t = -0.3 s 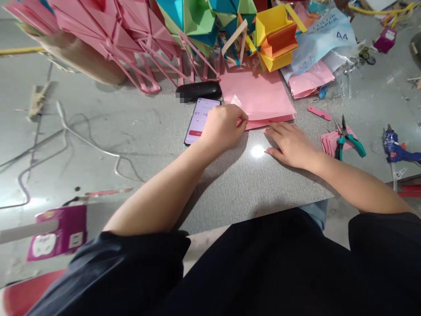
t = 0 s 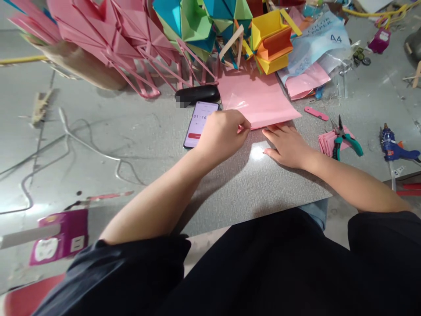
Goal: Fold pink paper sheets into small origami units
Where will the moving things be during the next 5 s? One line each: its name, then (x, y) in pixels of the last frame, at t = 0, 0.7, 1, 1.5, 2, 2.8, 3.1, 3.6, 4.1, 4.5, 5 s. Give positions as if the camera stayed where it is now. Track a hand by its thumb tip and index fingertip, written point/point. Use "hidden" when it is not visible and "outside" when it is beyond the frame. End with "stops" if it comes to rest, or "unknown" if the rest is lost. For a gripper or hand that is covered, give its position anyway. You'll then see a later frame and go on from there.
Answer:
pink paper sheet: (259, 100) (278, 144) (275, 144) (277, 161) (272, 174) (258, 168) (259, 169) stops
left hand: (243, 128)/(249, 133) (265, 180)/(264, 187) (275, 186)/(271, 188) (256, 198)/(269, 175) (264, 192)/(266, 170) (265, 181)/(264, 156) (265, 183)/(267, 160) (266, 186)/(262, 171) (270, 184)/(264, 167) (271, 183)/(272, 155) (269, 184)/(271, 154)

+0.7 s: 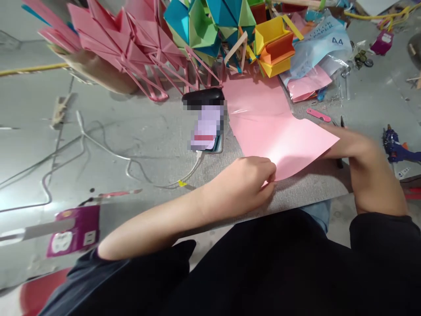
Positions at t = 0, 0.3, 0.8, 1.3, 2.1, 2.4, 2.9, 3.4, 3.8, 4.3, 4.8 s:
pink paper sheet: (280, 145) (277, 144) (280, 162) (272, 174) (259, 168) (260, 169) (259, 170) (260, 171) (261, 173) stops
left hand: (267, 180)/(266, 187) (277, 186)/(273, 188) (258, 199)/(271, 176) (265, 192)/(268, 171) (267, 182)/(266, 157) (267, 184)/(269, 161) (268, 186)/(264, 171) (272, 185)/(266, 168) (273, 183)/(274, 156) stops

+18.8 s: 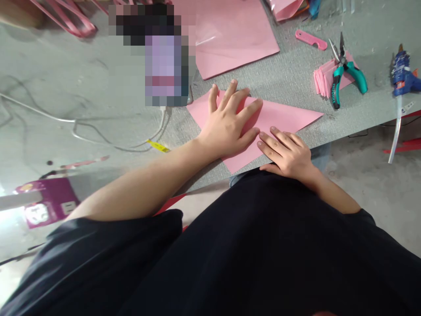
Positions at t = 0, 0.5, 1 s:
left hand: (253, 131)/(263, 101) (256, 133)/(268, 108) (257, 133)/(267, 113)
right hand: (257, 170)/(253, 142) (256, 171)/(253, 142) (284, 162)/(289, 122)

